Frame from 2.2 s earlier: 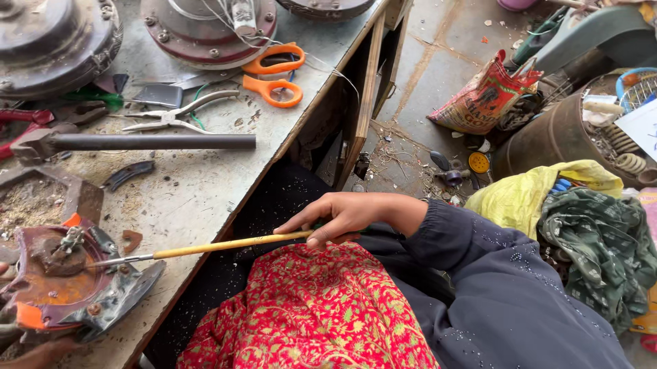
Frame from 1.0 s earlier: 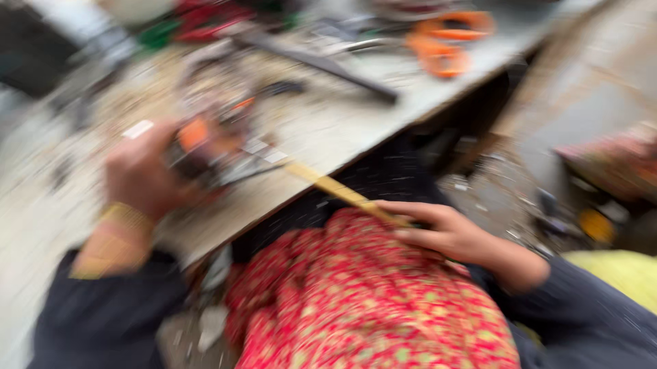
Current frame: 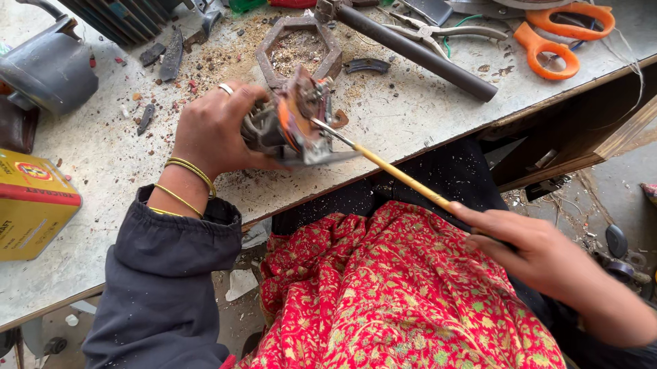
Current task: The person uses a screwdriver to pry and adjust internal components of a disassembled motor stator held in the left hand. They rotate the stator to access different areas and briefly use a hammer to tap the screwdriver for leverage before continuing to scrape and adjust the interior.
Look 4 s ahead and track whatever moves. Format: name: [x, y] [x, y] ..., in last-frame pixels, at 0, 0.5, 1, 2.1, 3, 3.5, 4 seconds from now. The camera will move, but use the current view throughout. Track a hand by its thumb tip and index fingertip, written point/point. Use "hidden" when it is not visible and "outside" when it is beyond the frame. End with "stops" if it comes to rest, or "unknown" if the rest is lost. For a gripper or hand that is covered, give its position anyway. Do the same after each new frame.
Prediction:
broken orange motor assembly with coiled cord: [295, 121] [298, 122] [298, 122] [286, 45] [277, 59] stops
long yellow screwdriver with green handle: [416, 186] [580, 209] [493, 112] [495, 32] stops
hammer with dark metal handle: [407, 49] [407, 49] [407, 49] [404, 9] [349, 12] outside outside
left hand: [287, 161]/[262, 97] [277, 153]/[265, 80] [272, 149]/[256, 91] [247, 86]/[229, 41] [205, 8]/[231, 26] stops
right hand: [472, 247]/[457, 204] [502, 225]/[505, 201] [531, 171]/[547, 126] [420, 52]/outside [398, 77]/[379, 6] [404, 77]/outside [433, 48]/outside

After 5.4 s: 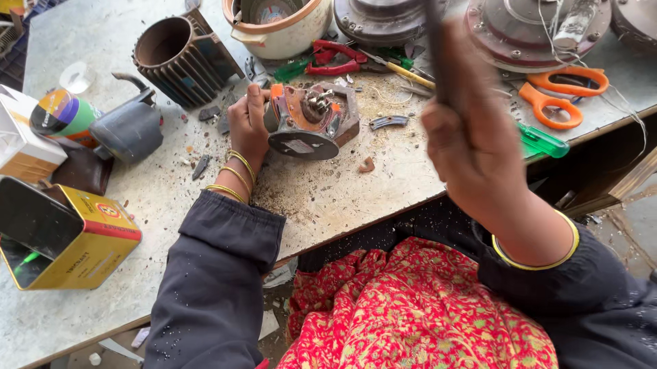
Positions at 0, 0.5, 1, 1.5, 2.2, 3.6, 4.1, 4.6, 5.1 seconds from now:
broken orange motor assembly with coiled cord: [305, 120] [302, 124] [295, 133] [287, 130] [300, 128] [302, 125] [304, 133] [305, 142] [296, 179]
long yellow screwdriver with green handle: [426, 82] [426, 82] [426, 82] [426, 82] [426, 82] [426, 82] [429, 101] [383, 156] [393, 194]
hammer with dark metal handle: [441, 56] [389, 125] [401, 141] [351, 157] [428, 104] [398, 116] [397, 124] stops
left hand: [254, 88]/[273, 97] [250, 92]/[272, 104] [242, 89]/[271, 111] [246, 87]/[274, 107] [250, 88]/[265, 114] [263, 89]/[278, 104] [260, 90]/[280, 107] [267, 94]/[286, 113] [275, 110]/[290, 133]
right hand: [428, 129]/[449, 64] [397, 176]/[403, 123] [401, 193]/[401, 141] [381, 189]/[361, 149] [415, 177]/[418, 134] [432, 121]/[426, 100] [480, 115]/[484, 106] [474, 180]/[474, 164] [478, 209]/[476, 193]

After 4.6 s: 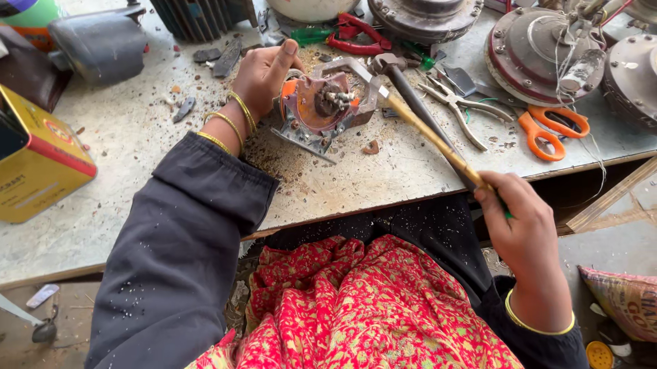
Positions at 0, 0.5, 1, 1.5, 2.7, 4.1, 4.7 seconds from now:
broken orange motor assembly with coiled cord: [313, 111] [296, 146] [279, 162] [278, 162] [271, 155] [233, 151] [222, 178]
long yellow screwdriver with green handle: [436, 141] [426, 184] [414, 204] [400, 217] [387, 219] [438, 242] [406, 241]
left hand: [292, 44]/[298, 74] [298, 64]/[300, 96] [302, 74]/[299, 114] [294, 66]/[300, 110] [303, 53]/[293, 61] [211, 182]/[176, 114] [173, 202]/[153, 144]
right hand: [482, 189]/[485, 174] [475, 217]/[477, 201] [467, 228]/[463, 208] [451, 251]/[437, 240] [420, 256]/[413, 247] [467, 281]/[456, 247] [489, 282]/[470, 241]

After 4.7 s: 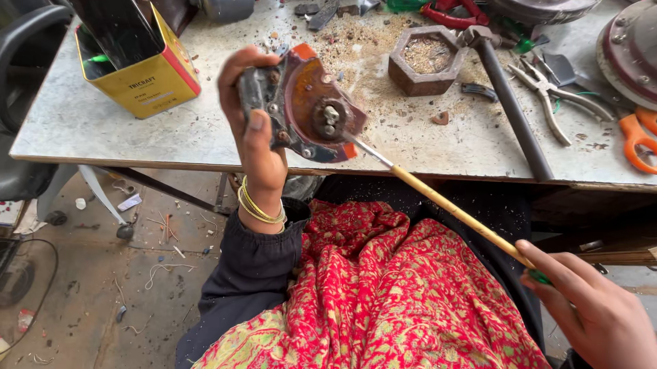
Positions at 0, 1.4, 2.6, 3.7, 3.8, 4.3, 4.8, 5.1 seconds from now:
broken orange motor assembly with coiled cord: [305, 108] [298, 130] [316, 112] [390, 111] [390, 111] [396, 114] [403, 115] [414, 114]
long yellow screwdriver with green handle: [462, 216] [463, 225] [489, 202] [462, 219] [460, 217] [448, 228] [443, 228] [441, 222]
left hand: [262, 116]/[254, 62] [242, 128]/[274, 70] [285, 129]/[272, 80] [414, 159]/[395, 118] [405, 159]/[386, 117] [395, 160]/[378, 110] [415, 167]/[391, 122] [413, 177]/[388, 109]
right hand: [534, 291]/[525, 243] [534, 278]/[520, 249] [544, 271]/[546, 230] [526, 309]/[528, 258] [522, 303]/[518, 251] [500, 299]/[495, 252] [497, 313]/[487, 266] [492, 304]/[479, 256]

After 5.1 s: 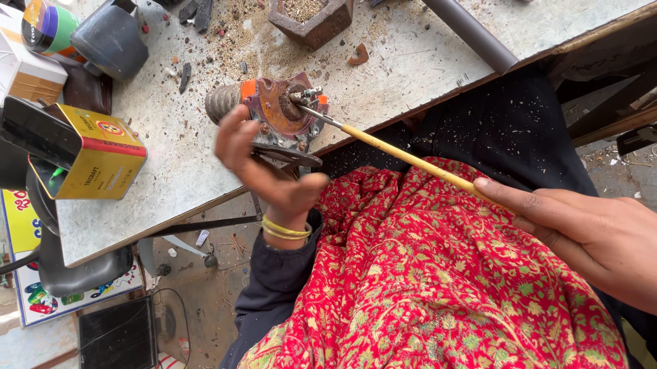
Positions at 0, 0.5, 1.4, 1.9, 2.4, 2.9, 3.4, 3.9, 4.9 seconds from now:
broken orange motor assembly with coiled cord: [275, 113] [278, 138] [280, 136] [284, 119] [289, 108] [281, 112] [281, 109] [278, 109] [286, 128]
long yellow screwdriver with green handle: [423, 165] [427, 167] [428, 174] [428, 149] [445, 162] [438, 161] [429, 161] [410, 171] [433, 181]
left hand: [316, 174]/[249, 125] [215, 94]/[248, 83] [235, 81]/[255, 93] [234, 71]/[253, 80] [236, 65]/[252, 78] [257, 144]/[254, 84] [270, 148]/[256, 82] [271, 124]/[244, 88] [271, 124]/[244, 101]
right hand: [518, 229]/[484, 179] [532, 239]/[498, 182] [532, 248]/[493, 202] [523, 202]/[493, 173] [529, 217]/[499, 164] [514, 217]/[483, 169] [502, 214]/[470, 167] [482, 234]/[454, 180] [525, 249]/[496, 194]

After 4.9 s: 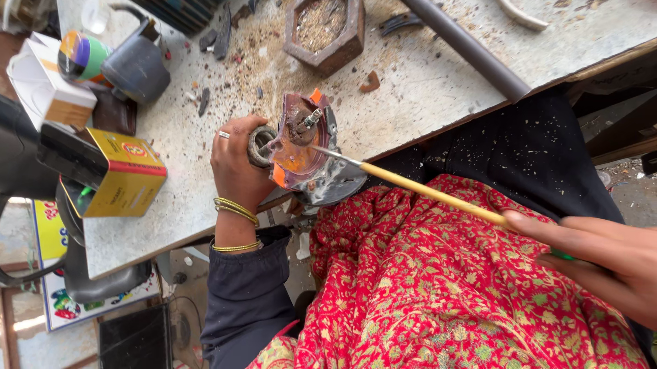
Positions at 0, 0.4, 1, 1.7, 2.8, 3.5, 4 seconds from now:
broken orange motor assembly with coiled cord: [301, 149] [306, 161] [292, 188] [298, 206] [322, 197] [321, 167] [305, 130]
long yellow screwdriver with green handle: [447, 199] [459, 199] [461, 203] [486, 218] [517, 196] [469, 187] [424, 156]
left hand: [287, 145]/[262, 124] [295, 158]/[261, 134] [274, 169]/[254, 154] [295, 187]/[270, 160] [288, 187]/[270, 156] [288, 169]/[260, 151] [300, 148]/[247, 127]
right hand: [543, 269]/[511, 212] [556, 273]/[525, 215] [562, 278]/[531, 220] [602, 287]/[564, 237] outside/[620, 203] [563, 256]/[539, 213] [497, 233]/[483, 187]

